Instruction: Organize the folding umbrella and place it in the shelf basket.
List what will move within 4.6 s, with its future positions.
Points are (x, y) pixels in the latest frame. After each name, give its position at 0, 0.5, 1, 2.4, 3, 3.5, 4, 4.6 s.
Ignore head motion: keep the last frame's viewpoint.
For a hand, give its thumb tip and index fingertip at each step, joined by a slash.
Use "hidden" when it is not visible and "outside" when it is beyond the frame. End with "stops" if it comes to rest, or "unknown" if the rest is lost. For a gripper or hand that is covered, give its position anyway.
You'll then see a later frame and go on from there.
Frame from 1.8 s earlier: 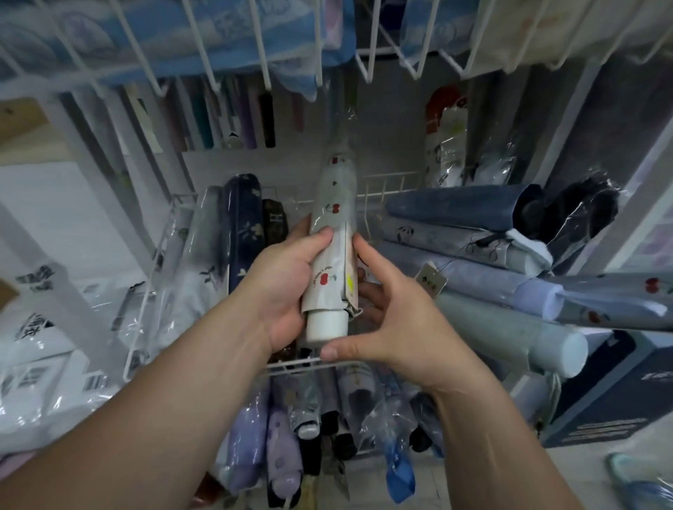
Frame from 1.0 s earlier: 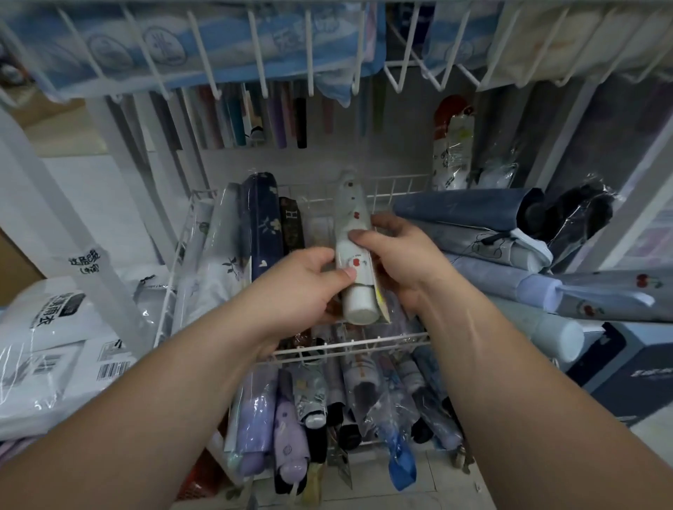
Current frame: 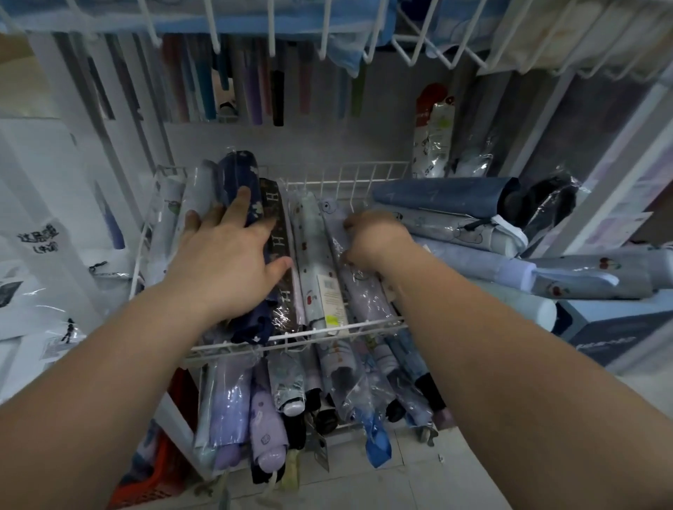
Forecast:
navy floral umbrella: (246, 242) (243, 241) (242, 243) (312, 245) (318, 241) stops
brown H-pattern umbrella: (278, 254) (276, 257) (274, 255) (271, 247) (270, 254) (328, 255) stops
plain lavender umbrella: (468, 264) (468, 264) (468, 264) (468, 264) (468, 264) (468, 264) (486, 269) (495, 275)
mint green umbrella: (510, 303) (510, 303) (510, 303) (510, 303) (510, 303) (510, 303) (522, 312) (510, 309)
left hand: (293, 253)/(275, 208) (292, 256)/(275, 210) (288, 250)/(273, 205) (327, 278)/(314, 220) (326, 286)/(310, 226) (467, 340)/(488, 259) (471, 320)/(492, 252) (477, 326)/(496, 259)
right hand: (346, 247)/(351, 233) (350, 250)/(346, 219) (340, 247)/(346, 227) (312, 247)/(311, 230) (333, 245)/(345, 224) (526, 297)/(561, 273) (524, 317)/(591, 278) (483, 316)/(522, 272)

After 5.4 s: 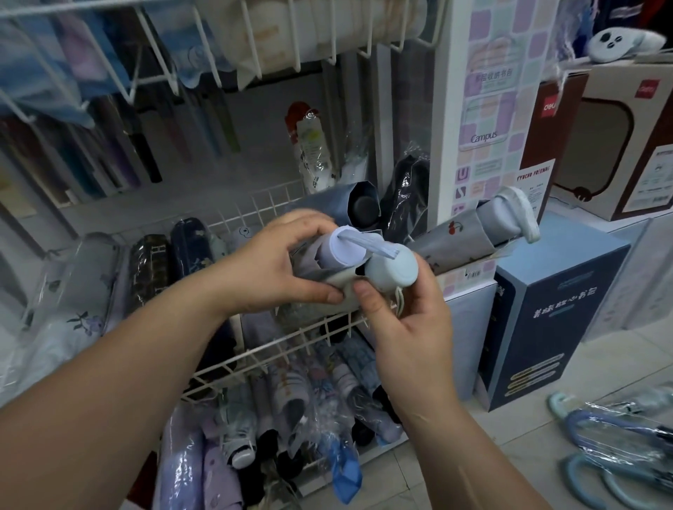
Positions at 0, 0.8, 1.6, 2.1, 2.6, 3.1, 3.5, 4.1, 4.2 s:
plain lavender umbrella: (316, 261) (252, 245) (122, 230) (137, 314) (109, 318) (107, 310) stops
mint green umbrella: (347, 289) (297, 239) (200, 234) (186, 297) (179, 298) (179, 308) (163, 283) stops
blue umbrella with black handle: (331, 205) (331, 205) (331, 205) (331, 205) (331, 205) (331, 205) (280, 240) (273, 247) (274, 247)
gray cartoon-print umbrella: (330, 234) (330, 234) (330, 234) (330, 234) (330, 234) (330, 234) (330, 234) (315, 282) (315, 281)
left hand: (345, 304)/(349, 243) (269, 227)/(263, 197) (77, 183)/(79, 186) (103, 234)/(86, 246) (107, 312)/(103, 257) (160, 245)/(153, 203) (276, 225)/(263, 214) (260, 268)/(255, 244) (259, 270)/(254, 243)
right hand: (357, 282)/(373, 246) (279, 228)/(307, 169) (131, 181)/(168, 159) (138, 236)/(165, 227) (136, 295)/(153, 244) (228, 200)/(244, 195) (291, 231)/(289, 223) (290, 271)/(295, 241) (291, 274)/(295, 242)

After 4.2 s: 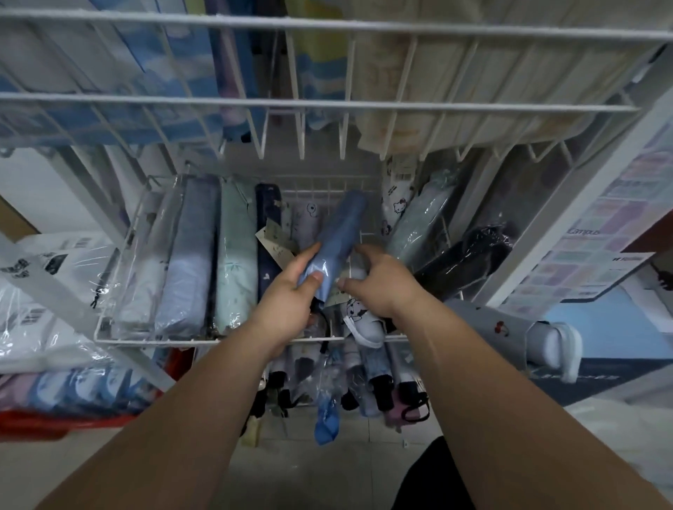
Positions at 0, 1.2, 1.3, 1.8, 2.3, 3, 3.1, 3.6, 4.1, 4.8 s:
blue umbrella with black handle: (334, 247) (328, 276) (327, 274) (335, 266) (325, 269) (319, 267) (319, 268) (335, 260) stops
gray cartoon-print umbrella: (360, 294) (366, 283) (368, 283) (371, 279) (360, 262) (345, 271) (343, 272) (365, 258) stops
black umbrella: (465, 263) (465, 263) (465, 263) (465, 263) (465, 263) (465, 263) (465, 263) (450, 269) (446, 255) (308, 245)
lilac-gray cherry-print umbrella: (507, 334) (507, 334) (507, 334) (507, 334) (507, 334) (507, 334) (507, 334) (487, 333) (490, 314) (389, 242)
left hand: (316, 269)/(319, 240) (335, 281)/(334, 259) (335, 286)/(338, 250) (338, 292)/(340, 276) (330, 304)/(336, 264) (334, 285)/(332, 258) (335, 279)/(332, 246) (424, 311)/(436, 255) (423, 284)/(429, 224) (320, 235)/(299, 183)
right hand: (341, 281)/(354, 245) (364, 293)/(371, 259) (365, 292)/(373, 258) (367, 288)/(379, 255) (360, 266)/(362, 235) (349, 279)/(362, 262) (362, 280)/(377, 259) (467, 352)/(475, 356) (474, 318)/(494, 315) (386, 194)/(406, 175)

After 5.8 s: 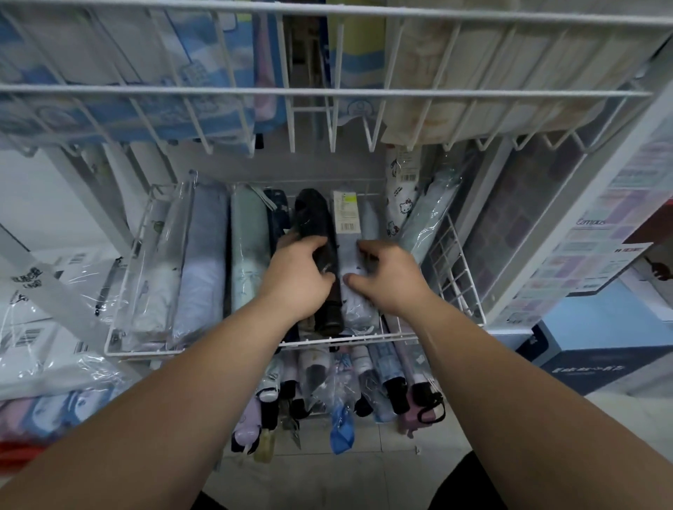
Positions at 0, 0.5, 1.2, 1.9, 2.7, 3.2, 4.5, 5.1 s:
black umbrella: (319, 261) (325, 259) (354, 252) stops
lilac-gray cherry-print umbrella: (352, 263) (358, 263) (367, 263) (378, 262) (411, 274) (411, 274) (363, 266) (371, 256)
pale blue plastic-wrapped umbrella: (428, 216) (428, 216) (422, 231) (413, 248) (404, 241) (325, 250) (301, 246) (307, 263)
white Hello Kitty umbrella: (403, 191) (403, 191) (403, 191) (403, 191) (403, 216) (403, 233) (404, 268) (414, 260)
left hand: (331, 275)/(325, 235) (355, 282)/(360, 250) (361, 292)/(364, 251) (374, 294)/(367, 248) (406, 241)/(389, 195) (334, 231)/(326, 185) (373, 289)/(373, 262) (327, 275)/(304, 226)
right hand: (347, 277)/(358, 245) (352, 279)/(361, 249) (406, 262)/(442, 207) (413, 275)/(423, 213) (402, 262)/(423, 214) (403, 245)/(412, 211) (393, 282)/(398, 246) (361, 250)/(362, 234)

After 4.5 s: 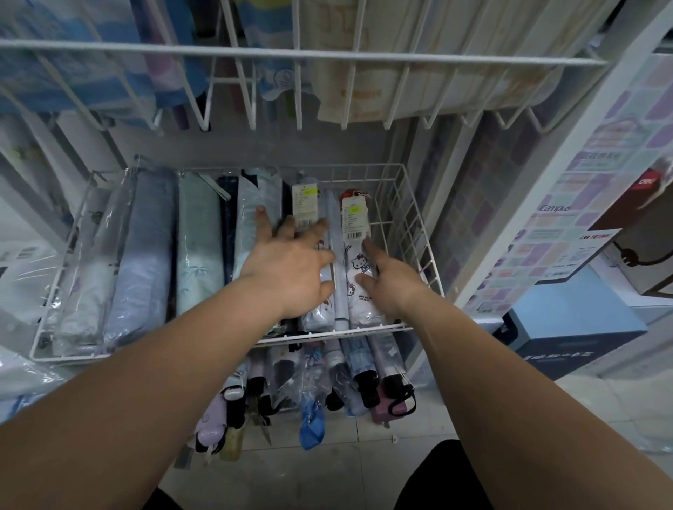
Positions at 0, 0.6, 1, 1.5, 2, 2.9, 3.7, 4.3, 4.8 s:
mint green umbrella: (200, 247) (200, 247) (200, 247) (200, 247) (200, 247) (200, 247) (200, 247) (200, 247) (185, 254)
pale blue plastic-wrapped umbrella: (258, 237) (264, 255) (267, 254) (372, 236) (383, 247) (405, 239) (386, 259) (384, 247) (384, 247)
white Hello Kitty umbrella: (360, 260) (354, 252) (354, 252) (354, 252) (354, 252) (354, 252) (354, 252) (355, 260) (347, 240)
left hand: (335, 281)/(337, 253) (283, 267)/(258, 215) (280, 267)/(259, 209) (388, 271)/(359, 195) (400, 302)/(369, 220) (364, 270)/(383, 254) (354, 271)/(370, 253) (315, 256)/(321, 232) (237, 284)/(196, 228)
right hand: (358, 273)/(365, 236) (321, 240)/(324, 223) (278, 243)/(278, 220) (369, 227)/(392, 179) (376, 258)/(408, 206) (405, 246)/(418, 214) (400, 263)/(386, 246) (358, 246)/(361, 234) (306, 263)/(313, 214)

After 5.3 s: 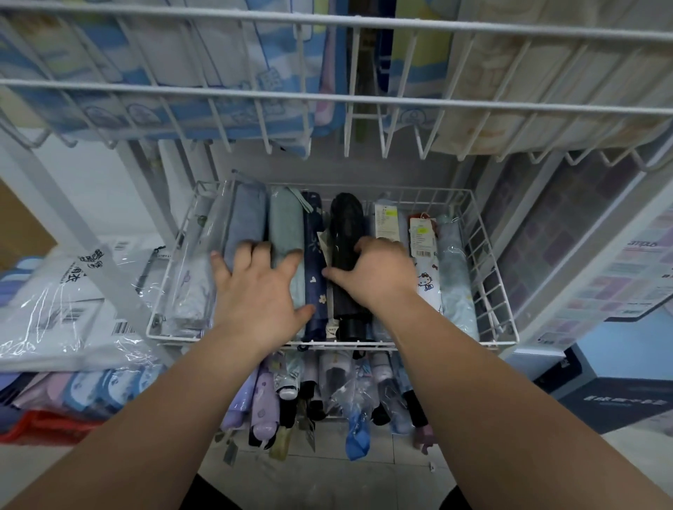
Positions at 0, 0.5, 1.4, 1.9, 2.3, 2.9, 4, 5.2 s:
mint green umbrella: (287, 261) (283, 260) (286, 257) (286, 259) (290, 258) (401, 254) (390, 267) (389, 266)
lilac-gray cherry-print umbrella: (386, 247) (386, 247) (386, 268) (370, 265) (374, 265) hidden (357, 269) (359, 259)
left hand: (320, 302)/(300, 244) (319, 300)/(299, 244) (319, 304)/(297, 244) (317, 286)/(299, 235) (304, 285)/(308, 241) (398, 256)/(395, 207) (373, 279)/(362, 250) (213, 269)/(216, 260)
right hand: (325, 269)/(358, 254) (340, 265)/(363, 228) (370, 265)/(390, 230) (360, 252)/(374, 223) (374, 257)/(377, 236) (411, 259)/(390, 262) (378, 262)/(385, 232) (224, 253)/(259, 222)

